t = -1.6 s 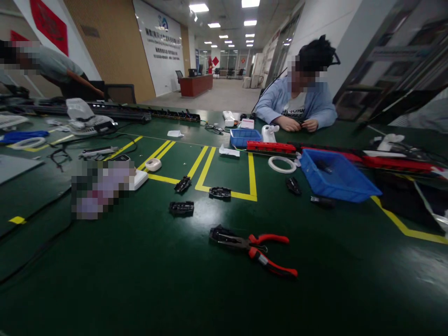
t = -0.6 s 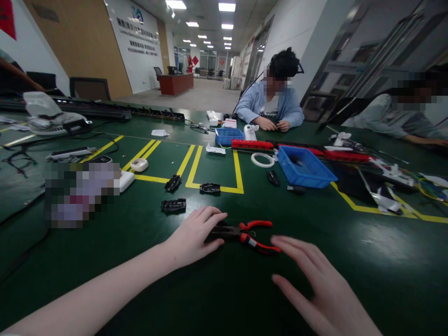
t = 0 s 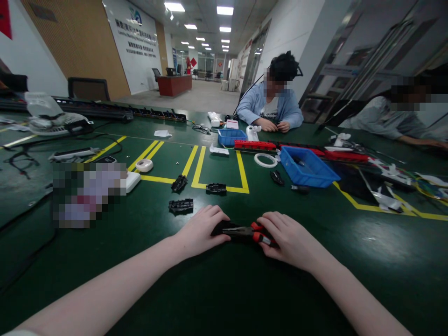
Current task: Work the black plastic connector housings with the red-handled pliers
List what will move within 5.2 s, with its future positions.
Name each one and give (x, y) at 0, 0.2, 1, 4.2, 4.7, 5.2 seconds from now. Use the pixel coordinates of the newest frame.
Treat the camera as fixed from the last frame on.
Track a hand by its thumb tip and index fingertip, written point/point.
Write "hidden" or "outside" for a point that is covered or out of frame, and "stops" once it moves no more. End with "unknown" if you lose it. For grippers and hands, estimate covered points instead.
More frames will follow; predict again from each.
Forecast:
red-handled pliers: (253, 231) (257, 212) (256, 226) stops
black plastic connector housing: (221, 228) (224, 225) stops
left hand: (228, 236)/(230, 223) (228, 234)/(227, 221) (227, 227)/(227, 225) unknown
right hand: (265, 238)/(257, 223) (265, 223)/(260, 208) (262, 233)/(259, 218) (259, 237)/(258, 219) (263, 233)/(262, 214) (261, 236)/(261, 216)

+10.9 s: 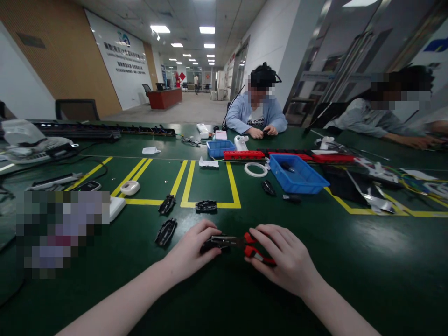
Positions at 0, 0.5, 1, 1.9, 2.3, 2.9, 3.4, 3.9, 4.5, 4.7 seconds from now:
left hand: (218, 250)/(225, 237) (218, 250)/(218, 245) (220, 247)/(220, 245) (217, 242)/(217, 240) stops
right hand: (253, 254)/(252, 231) (247, 251)/(244, 229) (249, 254)/(246, 233) (245, 252)/(242, 233) (246, 255)/(245, 236) (247, 253)/(246, 235) (244, 255)/(243, 235) (244, 254)/(244, 235) stops

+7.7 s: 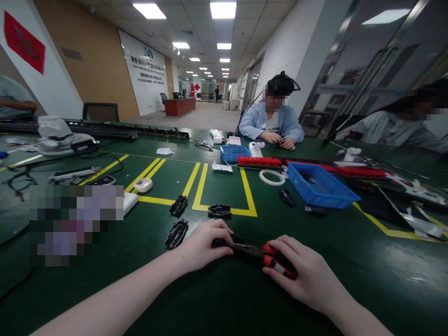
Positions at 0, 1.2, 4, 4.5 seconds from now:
red-handled pliers: (264, 255) (264, 255) (267, 259) (259, 263)

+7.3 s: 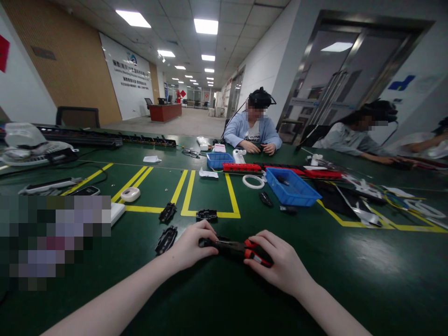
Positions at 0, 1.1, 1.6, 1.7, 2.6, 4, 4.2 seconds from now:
red-handled pliers: (245, 249) (250, 251) (252, 253) (251, 252) (249, 253) (251, 258) (249, 258)
right hand: (250, 257)/(248, 242) (255, 257)/(254, 238) (256, 262)/(255, 240) (255, 262)/(255, 240) (254, 264)/(254, 244) (253, 271)/(255, 253) (252, 272)/(254, 252)

